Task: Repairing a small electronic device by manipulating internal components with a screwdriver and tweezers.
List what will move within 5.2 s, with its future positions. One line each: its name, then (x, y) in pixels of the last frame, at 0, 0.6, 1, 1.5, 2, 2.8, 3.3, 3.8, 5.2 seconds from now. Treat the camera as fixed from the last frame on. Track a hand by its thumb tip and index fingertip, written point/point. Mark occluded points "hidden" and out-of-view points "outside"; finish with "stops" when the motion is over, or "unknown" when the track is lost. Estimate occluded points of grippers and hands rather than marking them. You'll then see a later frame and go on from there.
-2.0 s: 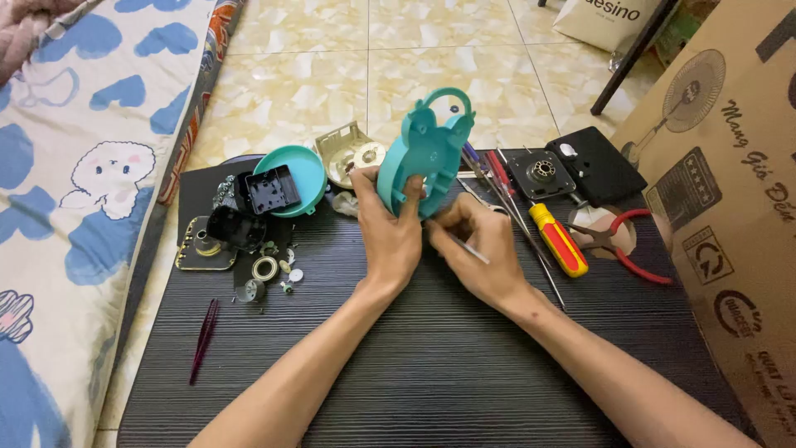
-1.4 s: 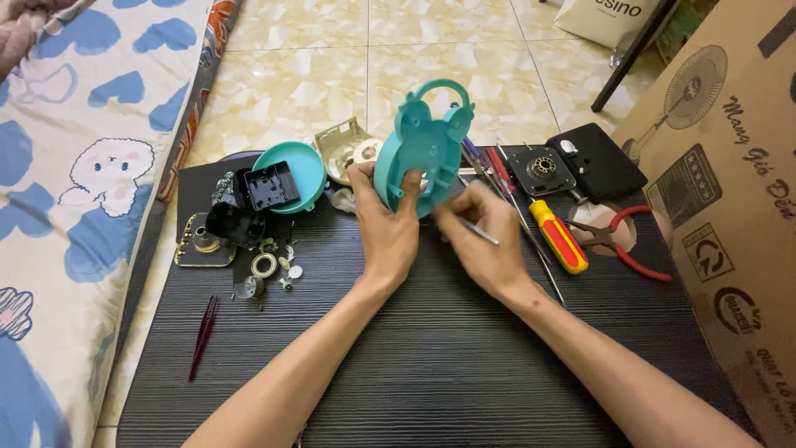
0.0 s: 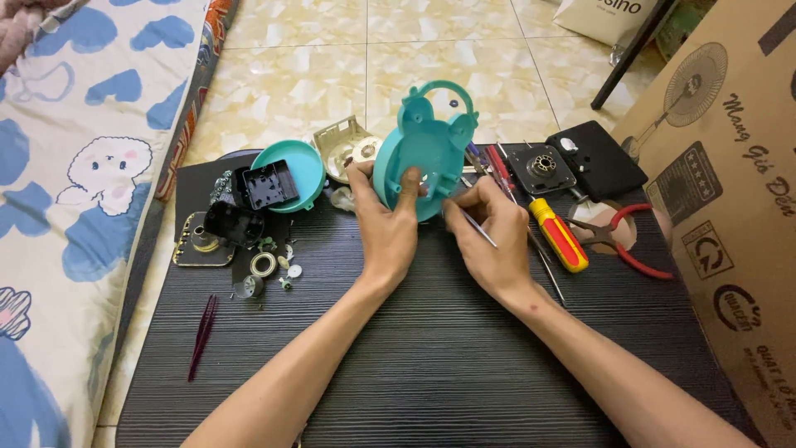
right hand: (446, 208)/(451, 212) (434, 224)/(438, 225) (441, 216)/(446, 221) (441, 220)/(446, 223) (443, 223)/(445, 228) (451, 220)/(453, 221) (447, 217)/(450, 219) (441, 218)/(443, 219) (428, 224)/(434, 226)

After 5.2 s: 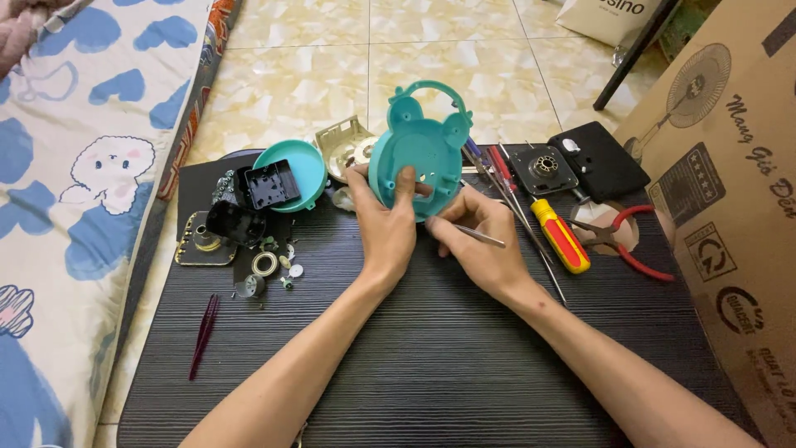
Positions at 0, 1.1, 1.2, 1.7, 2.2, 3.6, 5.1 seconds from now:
left hand: (408, 168)/(386, 167) (412, 169)/(389, 153) (414, 171)/(389, 149) (417, 176)/(397, 161) (416, 176)/(399, 163) (420, 176)/(399, 160) (411, 169)/(399, 151)
right hand: (428, 224)/(434, 226) (449, 213)/(453, 216) (451, 214)/(455, 216) (446, 218)/(449, 220) (453, 208)/(458, 213) (445, 219)/(448, 223) (436, 219)/(443, 225)

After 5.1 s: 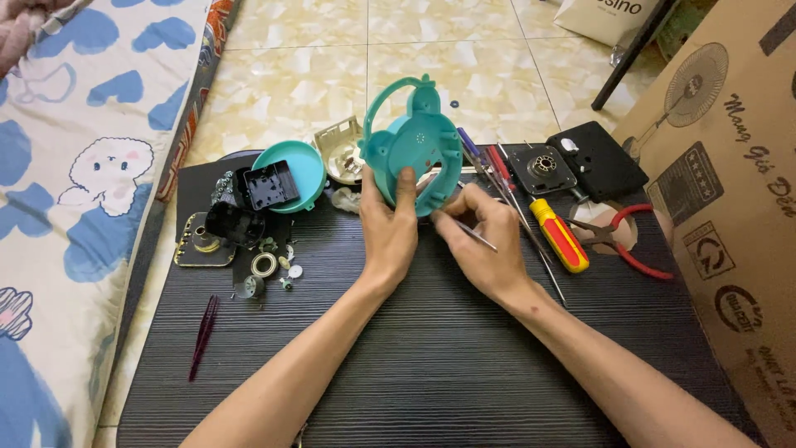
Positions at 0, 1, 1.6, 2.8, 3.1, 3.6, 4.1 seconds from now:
silver tweezers: (470, 231) (493, 220) (479, 216) (473, 227) (473, 227) (479, 218) (478, 220)
left hand: (411, 169)/(399, 151) (410, 166)/(393, 157) (415, 170)/(401, 161) (412, 172)/(393, 149) (416, 171)/(392, 146) (414, 172)/(384, 141) (421, 180)/(406, 162)
right hand: (436, 219)/(443, 225) (453, 218)/(461, 206) (443, 214)/(449, 210) (444, 224)/(444, 224) (437, 224)/(439, 224) (448, 217)/(449, 214) (455, 214)/(454, 212)

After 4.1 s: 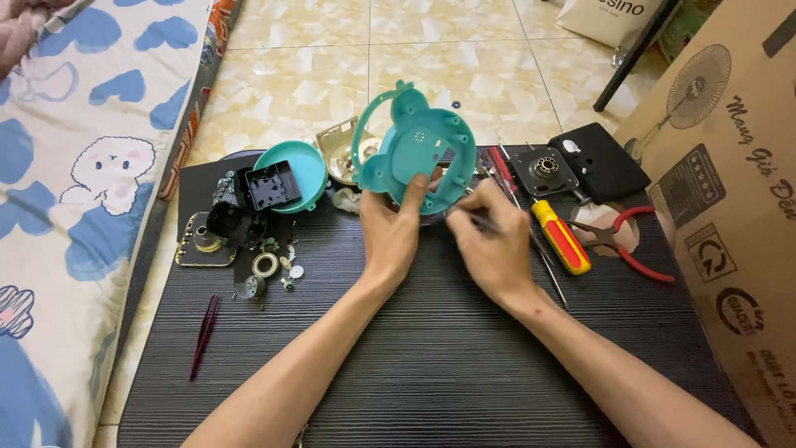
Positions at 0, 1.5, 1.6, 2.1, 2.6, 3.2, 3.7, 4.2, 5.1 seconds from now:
teal bear-shaped clock casing: (423, 156) (421, 156) (419, 158) (413, 180) (433, 194) (449, 181) (442, 183) stops
silver tweezers: (478, 220) (495, 218) (490, 218) (527, 220) (511, 224) (518, 216) (497, 219) (493, 220) (544, 181)
left hand: (421, 181)/(405, 162) (424, 181)/(403, 163) (425, 178)/(397, 160) (392, 177)/(391, 181) (416, 181)/(415, 204) (412, 186)/(409, 175) (406, 201)/(411, 197) (403, 193)/(404, 187) (447, 215)/(400, 183)
right hand: (455, 214)/(454, 212) (455, 210)/(460, 208) (454, 210)/(463, 208) (498, 179)/(492, 182) (466, 201)/(481, 195) (482, 185)/(498, 190) (472, 189)/(483, 191) (471, 193)/(474, 189) (531, 177)/(548, 160)

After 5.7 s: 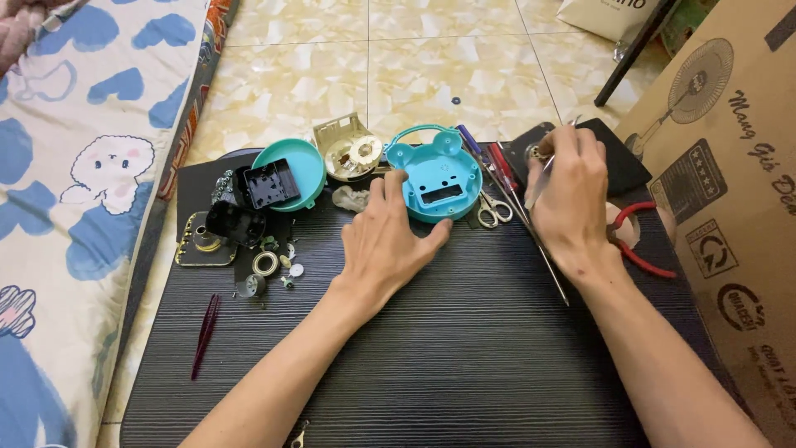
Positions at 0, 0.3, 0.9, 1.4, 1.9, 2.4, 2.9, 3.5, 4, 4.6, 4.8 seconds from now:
silver tweezers: (546, 169) (483, 252) (498, 247) (479, 224) (476, 227) (499, 236) (489, 218) (486, 222) (485, 224) stops
black motor plate with copper coil: (531, 153) (446, 199) (413, 197) (414, 185) (421, 202) (416, 191) (418, 199) (422, 208) stops
left hand: (441, 223)/(402, 178) (397, 184)/(396, 186) (393, 171)/(394, 174) (388, 172)/(385, 164) (398, 168)/(416, 153) (410, 170)/(405, 151) (417, 174)/(414, 156) (425, 184)/(425, 168) (418, 189)/(427, 175) (412, 191)/(419, 177) (406, 188)/(414, 172)
right hand: (534, 166)/(541, 151) (458, 212)/(461, 214) (462, 201)/(441, 192) (443, 204)/(450, 187) (434, 209)/(441, 184) (455, 201)/(445, 197) (443, 220)/(457, 218) (438, 223)/(453, 222) (440, 229)/(451, 232) (435, 230)/(441, 234) (436, 226)/(443, 230)

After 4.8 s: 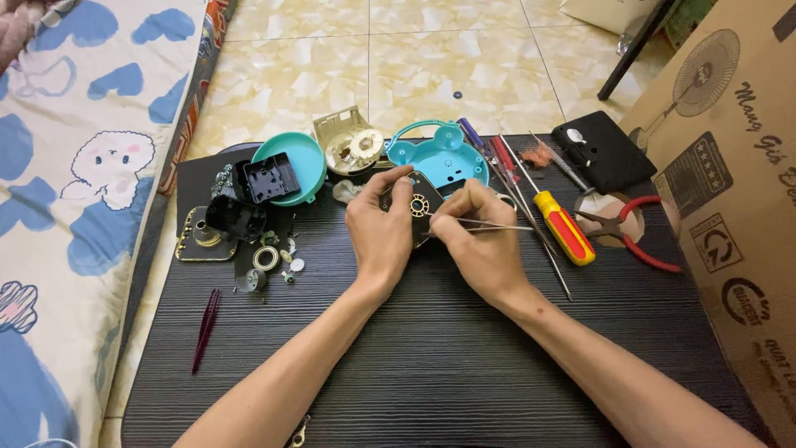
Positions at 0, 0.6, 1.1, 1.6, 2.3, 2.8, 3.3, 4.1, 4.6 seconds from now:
left hand: (404, 183)/(412, 167) (415, 169)/(411, 158) (405, 181)/(409, 167) stops

